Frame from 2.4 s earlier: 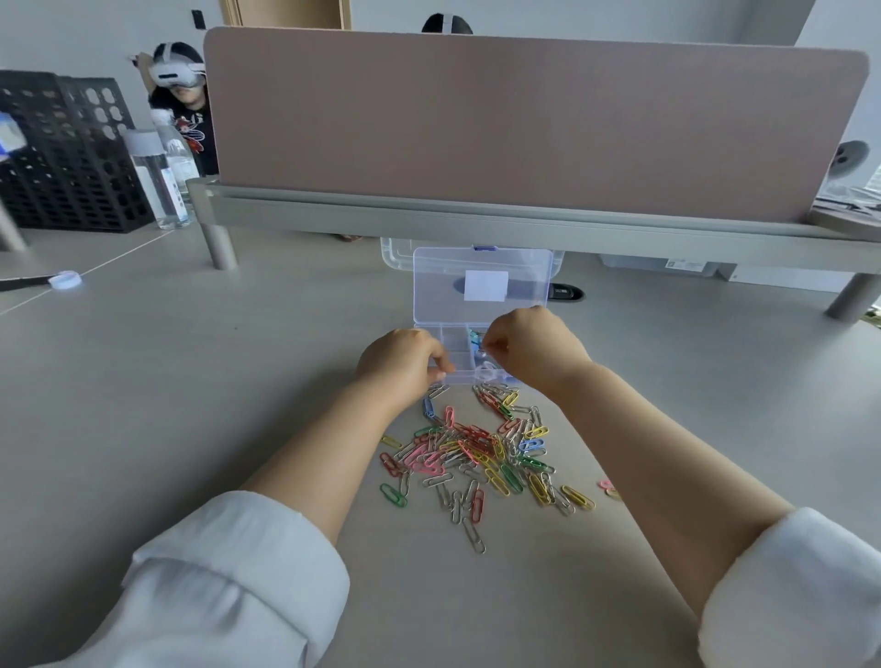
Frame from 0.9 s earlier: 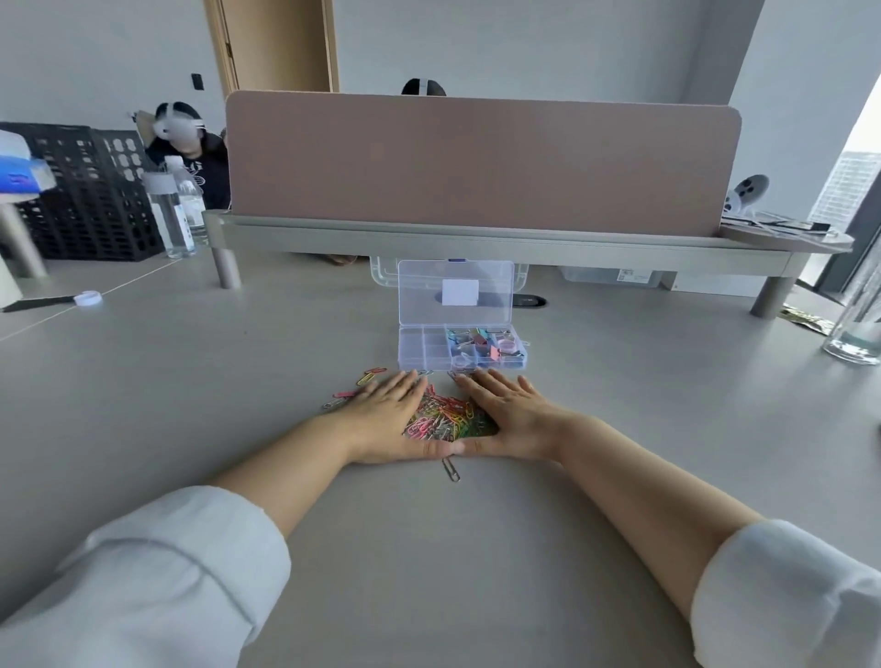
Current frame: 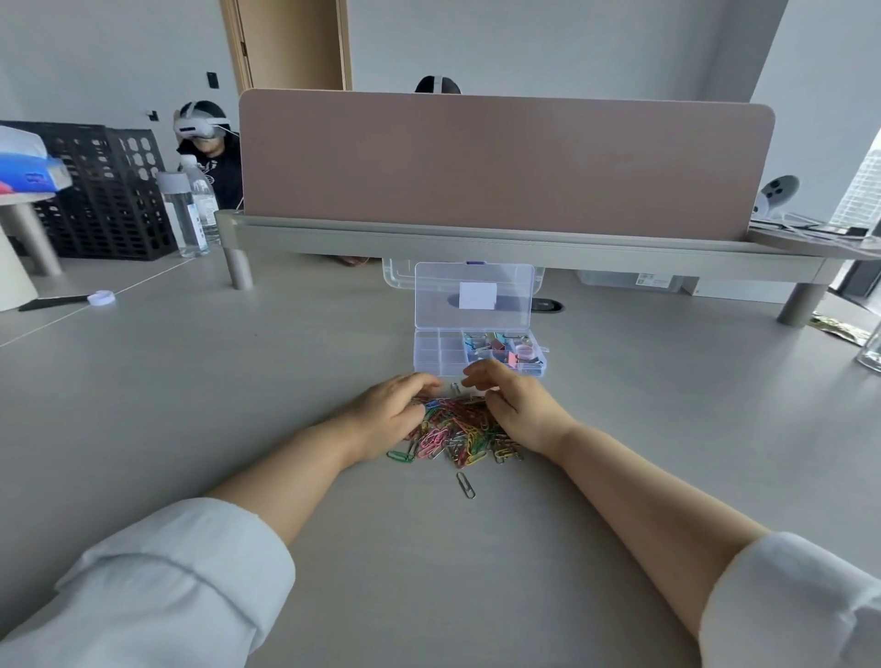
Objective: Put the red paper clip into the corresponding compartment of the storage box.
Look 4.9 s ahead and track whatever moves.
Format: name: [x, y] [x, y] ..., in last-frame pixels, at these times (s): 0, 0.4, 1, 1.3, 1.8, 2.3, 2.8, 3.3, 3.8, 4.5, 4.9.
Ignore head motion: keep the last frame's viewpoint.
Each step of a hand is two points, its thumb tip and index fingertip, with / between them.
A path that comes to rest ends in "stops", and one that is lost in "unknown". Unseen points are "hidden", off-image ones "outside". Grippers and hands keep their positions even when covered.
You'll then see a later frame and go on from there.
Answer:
pile of colored and silver paper clips: [456, 428] [453, 429] [436, 421] [435, 419] [424, 422] [434, 422] stops
bunch of red and yellow paper clips: hidden hidden hidden hidden [454, 402] [417, 296] [419, 299] [421, 302] [426, 319] [428, 360] [428, 360]
left hand: [424, 405]/[441, 383] [418, 485]/[405, 389] [406, 371]/[418, 342] [408, 380]/[406, 374] [406, 378]/[402, 379] [409, 381]/[407, 378] [413, 382]/[409, 378] [413, 382]/[411, 378] [413, 382]/[412, 378] [411, 379]/[411, 377] [406, 398]/[392, 390]
right hand: [491, 394]/[468, 377] [477, 469]/[471, 387] [434, 440]/[437, 382] [442, 430]/[460, 379] [440, 399]/[457, 394] [422, 292]/[427, 319] [425, 299]/[429, 325] [425, 305]/[422, 323] [436, 318]/[422, 316] [455, 314]/[435, 304] [503, 378]/[501, 385]

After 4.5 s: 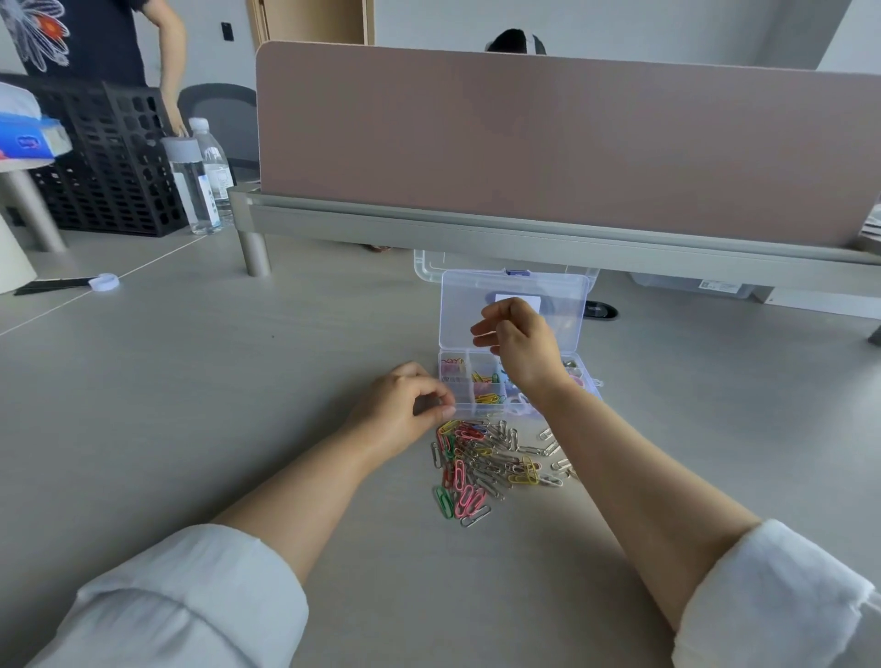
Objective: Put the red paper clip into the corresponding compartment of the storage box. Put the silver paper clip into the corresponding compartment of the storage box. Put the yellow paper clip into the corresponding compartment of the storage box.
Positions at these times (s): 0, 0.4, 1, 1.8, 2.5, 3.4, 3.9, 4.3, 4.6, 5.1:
pile of colored and silver paper clips: [485, 464] [485, 464] [485, 464] [433, 456] [461, 462] stops
bunch of silver and pink paper clips: hidden hidden hidden [483, 435] [443, 320] [467, 334] [474, 384] stops
left hand: [453, 406]/[452, 402] [449, 433]/[432, 419] [429, 427]/[440, 418] [403, 399]/[439, 402] [397, 407]/[437, 409] [398, 409]/[437, 411] [398, 409]/[437, 411] [410, 420]/[440, 403] [402, 424]/[410, 417] [408, 437]/[408, 418]
right hand: [507, 330]/[484, 317] [565, 413]/[561, 421] [567, 457]/[556, 418] [462, 444]/[482, 427] [441, 309]/[439, 336] [473, 322]/[456, 331] [487, 338]/[463, 323] [490, 331]/[473, 338] [569, 420]/[578, 436] [548, 488]/[547, 463]

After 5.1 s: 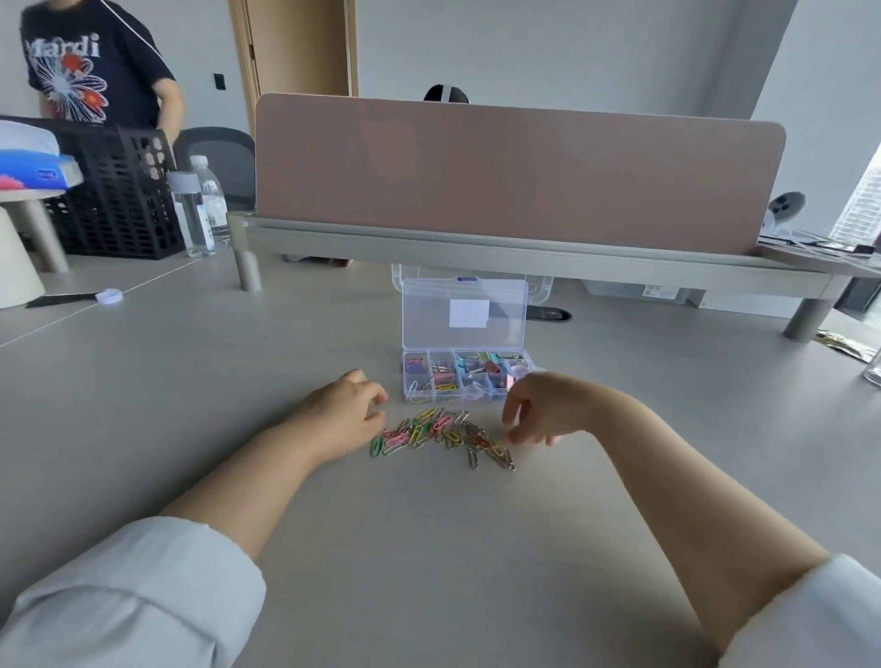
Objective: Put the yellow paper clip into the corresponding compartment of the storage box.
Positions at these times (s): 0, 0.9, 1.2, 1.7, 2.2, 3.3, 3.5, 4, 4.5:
bunch of yellow and green paper clips: hidden hidden [416, 417] [397, 401] [392, 360] [409, 345] [412, 348] [415, 360] [415, 360]
small bunch of silver paper clips: hidden hidden [440, 418] [439, 410] [440, 334] [441, 365] stops
left hand: [384, 408]/[385, 396] [434, 465]/[427, 407] [423, 430]/[418, 414] [410, 413]/[409, 401] [405, 369]/[403, 362] [415, 347]/[410, 340] [418, 353]/[417, 341] [402, 349]/[421, 338] [391, 381]/[394, 381]
right hand: [500, 443]/[502, 427] [441, 446]/[434, 416] [442, 426]/[437, 417] [447, 408]/[443, 409] [447, 331]/[444, 335] [458, 334]/[440, 328] [459, 333]/[442, 324] [458, 330]/[443, 321] [463, 379]/[467, 387]

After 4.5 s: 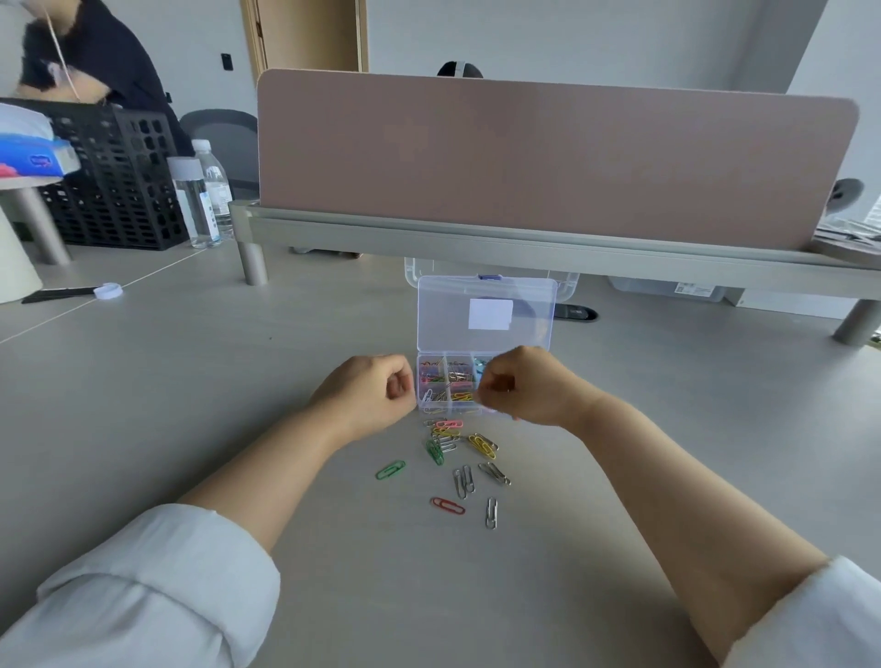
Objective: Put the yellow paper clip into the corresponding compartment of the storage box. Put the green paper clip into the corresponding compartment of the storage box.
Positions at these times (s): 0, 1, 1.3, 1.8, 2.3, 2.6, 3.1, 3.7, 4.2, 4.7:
pile of colored and silver paper clips: [458, 452] [443, 472] [447, 466] [444, 451] [465, 455] stops
small bunch of green paper clips: hidden [431, 478] [434, 478] [435, 451] [429, 429] [419, 396] [386, 364] [449, 340] [453, 352] [457, 364]
small bunch of red paper clips: hidden hidden [446, 459] [453, 444] [457, 443] [457, 437] [427, 340] hidden hidden hidden
left hand: [405, 392]/[409, 394] [432, 511]/[440, 457] [455, 505]/[438, 437] [435, 454]/[427, 439] [420, 429]/[411, 427] [413, 403]/[410, 407] [384, 369]/[387, 378] [444, 344]/[436, 353] [435, 345]/[434, 345] [444, 349]/[451, 344]
right hand: [485, 391]/[489, 400] [463, 496]/[446, 453] [470, 502]/[455, 434] [457, 447]/[446, 435] [465, 439]/[466, 435] [464, 443]/[457, 440] [430, 337]/[429, 337] [499, 339]/[484, 336] [498, 346]/[487, 341] [499, 346]/[488, 342]

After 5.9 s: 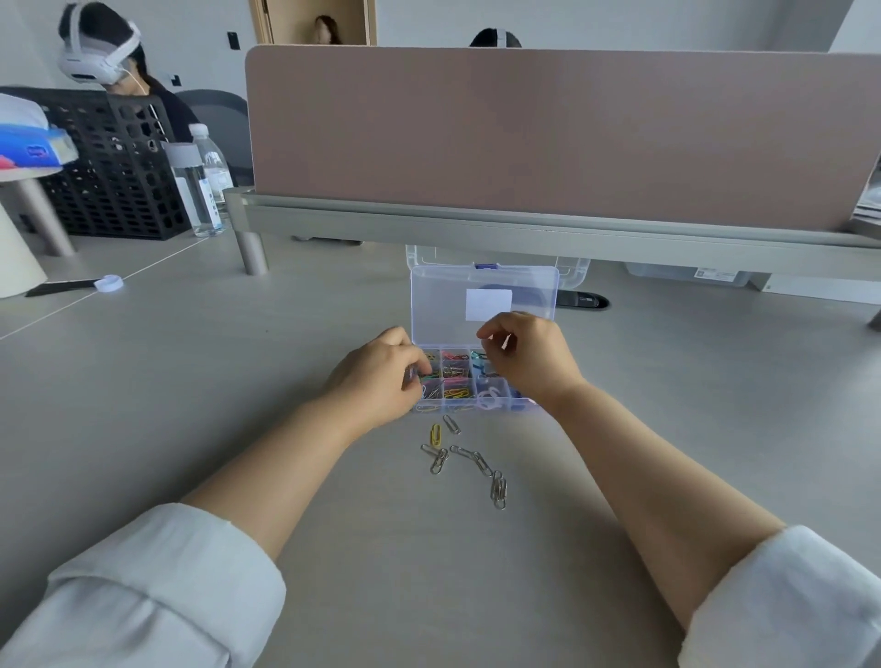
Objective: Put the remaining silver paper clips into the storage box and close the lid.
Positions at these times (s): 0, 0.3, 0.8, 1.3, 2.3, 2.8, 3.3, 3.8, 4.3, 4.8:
yellow and silver paper clips: [435, 437] [435, 437] [425, 446] [433, 446] [419, 417] [421, 383] [423, 398] hidden hidden hidden
few silver paper clips: hidden hidden hidden hidden [447, 438] [447, 438] [447, 438] [447, 435] [445, 440] [424, 444]
left hand: [415, 374]/[428, 368] [413, 450]/[450, 414] [432, 470]/[447, 428] [445, 460]/[435, 430] [418, 422]/[414, 419] [413, 377]/[422, 371] [387, 387]/[414, 388] [455, 451]/[462, 427] [441, 437]/[441, 430] [426, 440]/[418, 436]
right hand: [493, 340]/[481, 338] [515, 493]/[492, 458] [472, 476]/[467, 440] [472, 457]/[461, 438] [486, 414]/[481, 421] [479, 380]/[468, 392] [488, 373]/[439, 349] [481, 447]/[491, 450] [479, 456]/[480, 452] [484, 443]/[474, 454]

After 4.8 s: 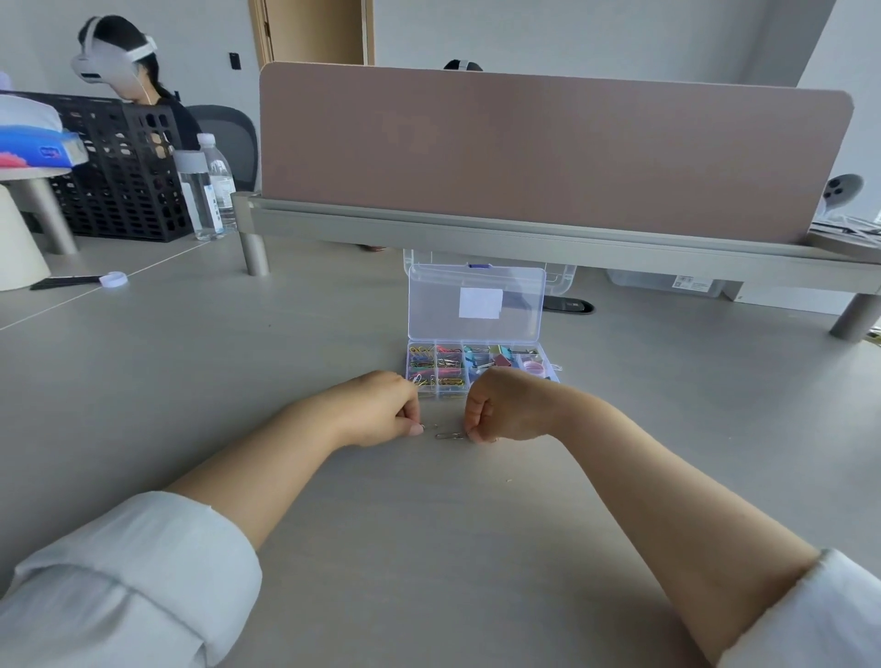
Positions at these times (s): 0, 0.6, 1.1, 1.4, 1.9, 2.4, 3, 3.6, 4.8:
clear plastic storage box with hinged lid: [478, 340] [478, 340] [478, 340] [478, 340] [481, 334] [484, 334] [492, 360] [499, 360] [536, 325]
few silver paper clips: [421, 427] [419, 370] [423, 376] hidden hidden hidden hidden hidden hidden
silver paper clip: [471, 437] [447, 438] [455, 357] [444, 374] hidden hidden hidden hidden hidden
left hand: [424, 423]/[415, 420] [417, 365]/[408, 367] [420, 371]/[416, 377] [418, 384]/[424, 378] [421, 380]/[421, 379] [425, 377]/[418, 374] [444, 378]/[453, 337] [442, 372]/[455, 357] [510, 354]/[491, 315]
right hand: [478, 425]/[468, 436] [444, 437]/[449, 432] [454, 354]/[455, 351] [444, 368]/[450, 369] [478, 292]/[491, 253] [485, 267]/[484, 268] [504, 374]/[514, 373] [517, 363]/[514, 376] [559, 358]/[571, 324]

